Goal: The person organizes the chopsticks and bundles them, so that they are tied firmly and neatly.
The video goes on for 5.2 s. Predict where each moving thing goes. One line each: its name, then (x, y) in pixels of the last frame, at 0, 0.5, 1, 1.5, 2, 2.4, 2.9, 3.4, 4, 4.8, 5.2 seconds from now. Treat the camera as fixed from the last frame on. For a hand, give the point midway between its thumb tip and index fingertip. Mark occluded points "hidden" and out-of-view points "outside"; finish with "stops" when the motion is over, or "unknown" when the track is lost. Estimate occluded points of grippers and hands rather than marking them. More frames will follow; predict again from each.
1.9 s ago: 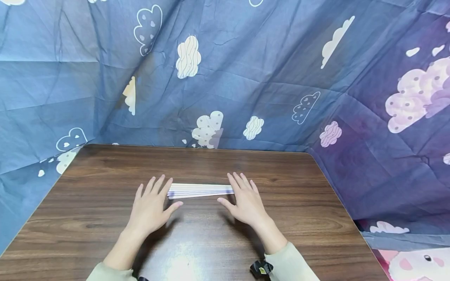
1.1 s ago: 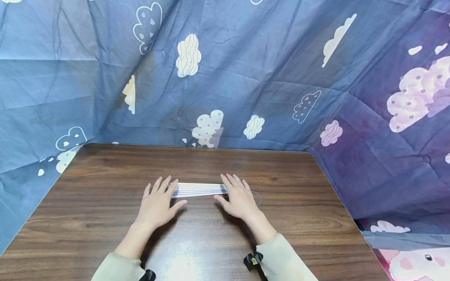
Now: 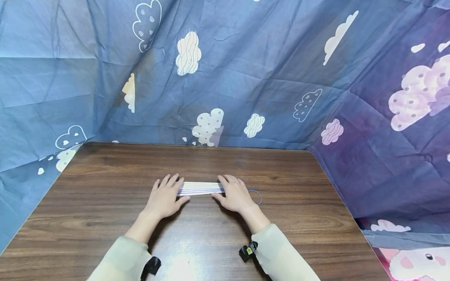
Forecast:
right hand: (222, 184) (221, 186) (221, 186) (220, 186) (220, 186) (220, 187) (220, 188) (219, 188) (221, 190) stops

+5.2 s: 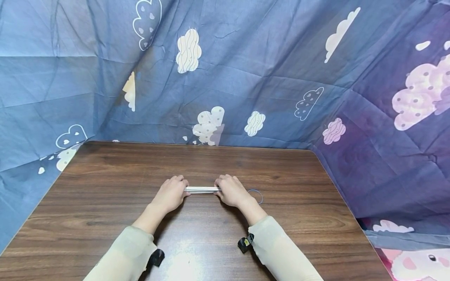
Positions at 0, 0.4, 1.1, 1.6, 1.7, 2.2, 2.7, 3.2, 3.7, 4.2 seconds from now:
bundle of pale chopsticks: (201, 189) (201, 189) (201, 187) (200, 182) (200, 181) (198, 176) (196, 177) (195, 177) (195, 177) (198, 178)
left hand: (196, 191) (195, 191) (192, 189) (188, 183) (188, 181) (185, 174) (182, 169) (182, 168) (182, 170) (187, 171)
right hand: (222, 192) (221, 190) (220, 190) (221, 183) (221, 182) (220, 176) (217, 178) (228, 175) (230, 164) (235, 159)

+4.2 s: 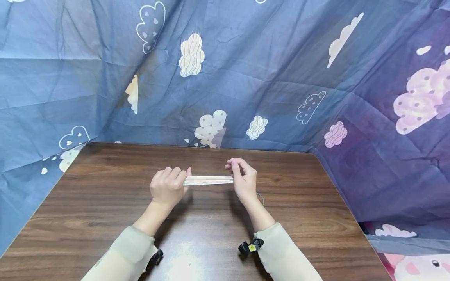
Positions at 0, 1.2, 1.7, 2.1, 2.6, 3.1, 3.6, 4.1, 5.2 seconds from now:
bundle of pale chopsticks: (200, 180) (198, 181) (193, 180) (192, 179) (192, 181) (193, 182) (191, 181) (189, 178) (187, 174)
blue rubber band: (259, 200) (259, 200) (259, 200) (255, 198) (250, 197) (236, 181) (229, 181) stops
left hand: (190, 173) (183, 175) (179, 175) (178, 174) (179, 175) (179, 176) (177, 176) (176, 176) (174, 171)

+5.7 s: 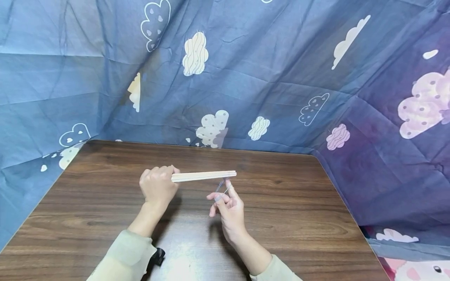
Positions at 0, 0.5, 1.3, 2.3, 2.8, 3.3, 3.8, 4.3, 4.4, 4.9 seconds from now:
bundle of pale chopsticks: (191, 177) (193, 180) (195, 185) (190, 181) (191, 178) (193, 178) (196, 180) (196, 185) stops
blue rubber band: (223, 183) (230, 185) (232, 189) (226, 185) (223, 182) (228, 183) (233, 182) (236, 186) stops
right hand: (228, 187) (235, 187) (236, 184) (232, 192) (220, 200) (239, 191) (238, 186) (248, 185) (246, 184) (243, 183)

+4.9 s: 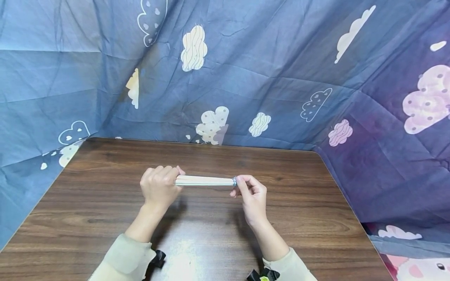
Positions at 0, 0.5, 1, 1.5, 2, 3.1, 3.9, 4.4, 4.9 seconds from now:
blue rubber band: (234, 183) (231, 182) (229, 182) (228, 185) (227, 185) (222, 188) (219, 185) stops
right hand: (244, 180) (240, 181) (237, 185) (234, 186) (234, 187) (225, 189) stops

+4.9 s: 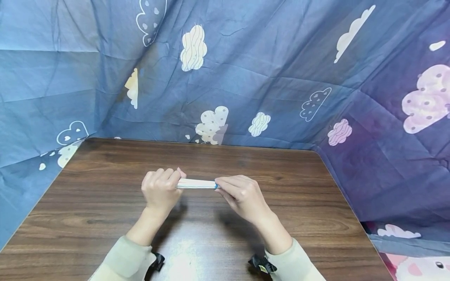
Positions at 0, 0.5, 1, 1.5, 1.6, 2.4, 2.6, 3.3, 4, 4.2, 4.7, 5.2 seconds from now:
blue rubber band: (216, 186) (214, 187) (213, 185) (209, 187) (207, 186) (207, 188) (207, 189) (205, 190) (201, 181) (203, 179) (207, 178) (203, 179)
left hand: (181, 176) (183, 177) (183, 177) (185, 178) (184, 177) (187, 180) (188, 179) (188, 181) (188, 175) (189, 176) (196, 179) (190, 180)
right hand: (223, 187) (219, 188) (219, 186) (212, 189) (214, 188) (207, 189) (208, 190) (206, 190) (221, 181) (224, 179) (229, 179) (231, 180)

